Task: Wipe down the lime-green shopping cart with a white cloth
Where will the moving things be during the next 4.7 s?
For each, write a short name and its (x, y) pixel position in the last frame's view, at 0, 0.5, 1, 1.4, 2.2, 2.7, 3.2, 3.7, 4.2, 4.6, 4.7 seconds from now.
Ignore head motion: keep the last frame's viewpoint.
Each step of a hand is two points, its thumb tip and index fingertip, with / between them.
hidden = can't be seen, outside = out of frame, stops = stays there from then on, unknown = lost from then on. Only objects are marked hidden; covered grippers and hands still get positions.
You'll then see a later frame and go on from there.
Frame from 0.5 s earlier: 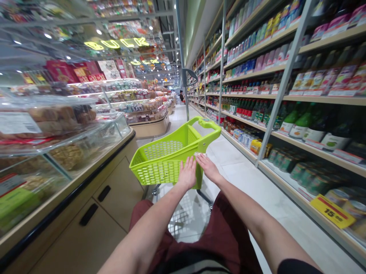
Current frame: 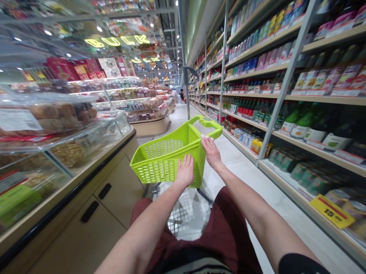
lime-green shopping cart: (176, 154) (176, 153) (174, 154) (174, 154) (172, 154) (173, 155) (170, 153) (174, 150) (179, 149) stops
small white cloth: (204, 138) (202, 134) (190, 156) (184, 148) (169, 162) (161, 157) (143, 160) (136, 168) (131, 164) (144, 173) (139, 166)
left hand: (191, 171)/(193, 158) (187, 170)/(189, 157) (180, 175)/(181, 162) (178, 174)/(179, 160) (160, 178)/(160, 165) (155, 181)/(155, 168) (149, 184)/(148, 171) (138, 192)/(136, 180) (134, 197)/(132, 185) (138, 187)/(137, 176) (141, 185)/(139, 174)
right hand: (207, 149)/(200, 141) (206, 147)/(199, 139) (196, 163)/(188, 157) (190, 160)/(182, 152) (175, 170)/(168, 166) (166, 165)/(158, 162) (150, 169)/(143, 167) (142, 175)/(135, 175) (136, 171)/(130, 171) (146, 178)/(143, 178) (146, 172)/(140, 173)

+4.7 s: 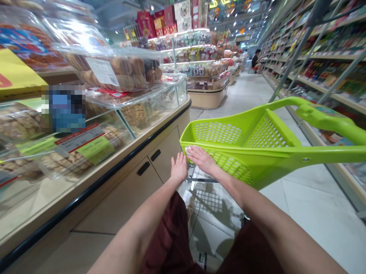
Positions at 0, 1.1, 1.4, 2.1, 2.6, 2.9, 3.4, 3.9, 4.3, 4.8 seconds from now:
lime-green shopping cart: (245, 145) (245, 146) (247, 150) (248, 151) (249, 153) (249, 152) (251, 152) (249, 151) (248, 151) (247, 153)
small white cloth: (188, 149) (213, 156) (224, 157) (245, 161) (264, 154) (274, 165) (291, 169) (310, 148) (337, 135) (266, 148)
left hand: (185, 169)/(186, 156) (203, 174)/(206, 159) (209, 178)/(212, 161) (238, 180)/(243, 163) (253, 178)/(259, 160) (259, 180)/(266, 162) (277, 185)/(289, 167) unknown
right hand: (193, 160)/(188, 158) (218, 167)/(210, 162) (229, 167)/(221, 162) (248, 173)/(240, 167) (270, 168)/(261, 160) (281, 177)/(269, 168) (295, 182)/(281, 171) (312, 167)/(300, 154) (329, 159)/(319, 143) (273, 162)/(262, 150)

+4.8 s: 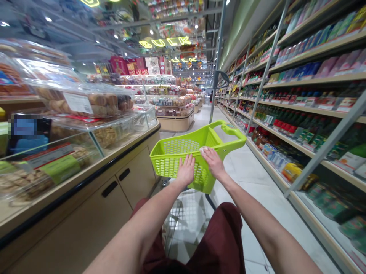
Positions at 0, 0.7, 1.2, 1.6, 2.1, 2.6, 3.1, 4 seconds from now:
small white cloth: (204, 150) (199, 165) (194, 163) (191, 151) (184, 152) (185, 162) (184, 166) (171, 156)
left hand: (191, 171)/(195, 158) (183, 174)/(185, 162) (183, 175)/(183, 162) (183, 176)/(183, 163) (180, 178)/(181, 163) (178, 179)/(179, 165) (174, 180)/(175, 166) (162, 177)/(163, 165)
right hand: (209, 158)/(202, 151) (205, 171)/(197, 165) (200, 169)/(192, 164) (197, 160)/(189, 153) (190, 163)/(182, 156) (190, 169)/(182, 164) (188, 172)/(181, 168) (174, 165)/(168, 161)

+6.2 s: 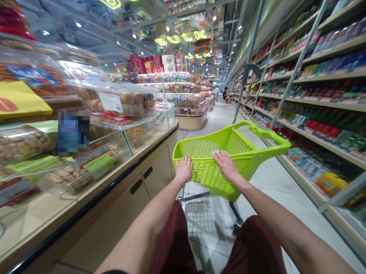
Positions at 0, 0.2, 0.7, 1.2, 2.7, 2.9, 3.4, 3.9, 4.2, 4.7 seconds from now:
lime-green shopping cart: (223, 158) (227, 160) (233, 168) (237, 171) (231, 164) (229, 163) (228, 163) (224, 159) (222, 158) (219, 155)
small white cloth: (216, 154) (212, 157) (223, 163) (229, 166) (222, 176) (224, 175) (221, 181) (216, 193) (213, 182) (206, 174)
left hand: (189, 172)/(190, 158) (190, 177)/(191, 161) (199, 193)/(200, 172) (190, 201)/(189, 179) (212, 204)/(214, 186) (210, 202)/(212, 183) (203, 197)/(207, 179) (205, 190)/(211, 178) (200, 186)/(207, 175) (191, 190)/(197, 176)
right hand: (220, 162)/(213, 156) (217, 165)/(209, 160) (230, 172)/(220, 164) (234, 177)/(226, 168) (229, 182)/(220, 175) (230, 185)/(221, 177) (227, 195)/(218, 184) (217, 205)/(211, 197) (217, 196)/(209, 187) (208, 188)/(201, 181)

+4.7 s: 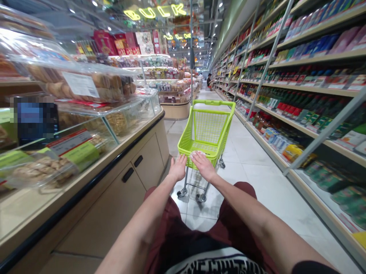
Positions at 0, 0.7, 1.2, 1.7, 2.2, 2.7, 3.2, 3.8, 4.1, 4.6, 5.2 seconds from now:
small white cloth: (195, 155) (183, 156) (178, 156) (180, 157) (187, 157) (204, 154) (212, 157) (212, 156) (208, 156) (216, 156) (215, 156)
left hand: (182, 170)/(187, 158) (176, 173)/(180, 162) (174, 174)/(178, 164) (175, 172)/(178, 162) (178, 168)/(181, 159) (184, 161)/(188, 152) (193, 167)/(194, 156) (193, 171)/(195, 157) stops
right hand: (198, 166)/(191, 161) (185, 165)/(178, 161) (180, 164)/(175, 160) (183, 167)/(178, 162) (189, 167)/(183, 163) (207, 160)/(202, 154) (218, 163)/(212, 156) (217, 162)/(210, 155) (212, 162)/(206, 155) (219, 162)/(213, 154) (219, 163)/(212, 155)

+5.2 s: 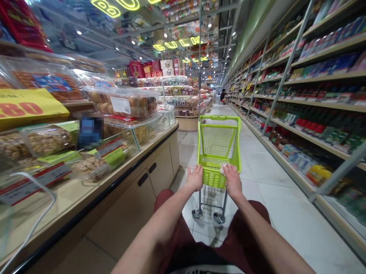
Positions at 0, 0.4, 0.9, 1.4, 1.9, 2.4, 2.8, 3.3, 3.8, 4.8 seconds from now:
small white cloth: (224, 168) (211, 167) (222, 173) (211, 169) (207, 166) (212, 168) (223, 174) (224, 172) (221, 171) (209, 168)
left hand: (200, 182)/(203, 168) (202, 179)/(205, 166) (221, 176)/(220, 168) (209, 171)/(213, 166) (205, 169)/(208, 165) (210, 171)/(214, 166) (221, 176)/(225, 170) (222, 175)/(224, 168) (217, 174)/(222, 168) (205, 172)/(211, 167)
right hand: (227, 175)/(221, 167) (215, 177)/(210, 166) (227, 179)/(226, 168) (226, 181)/(224, 169) stops

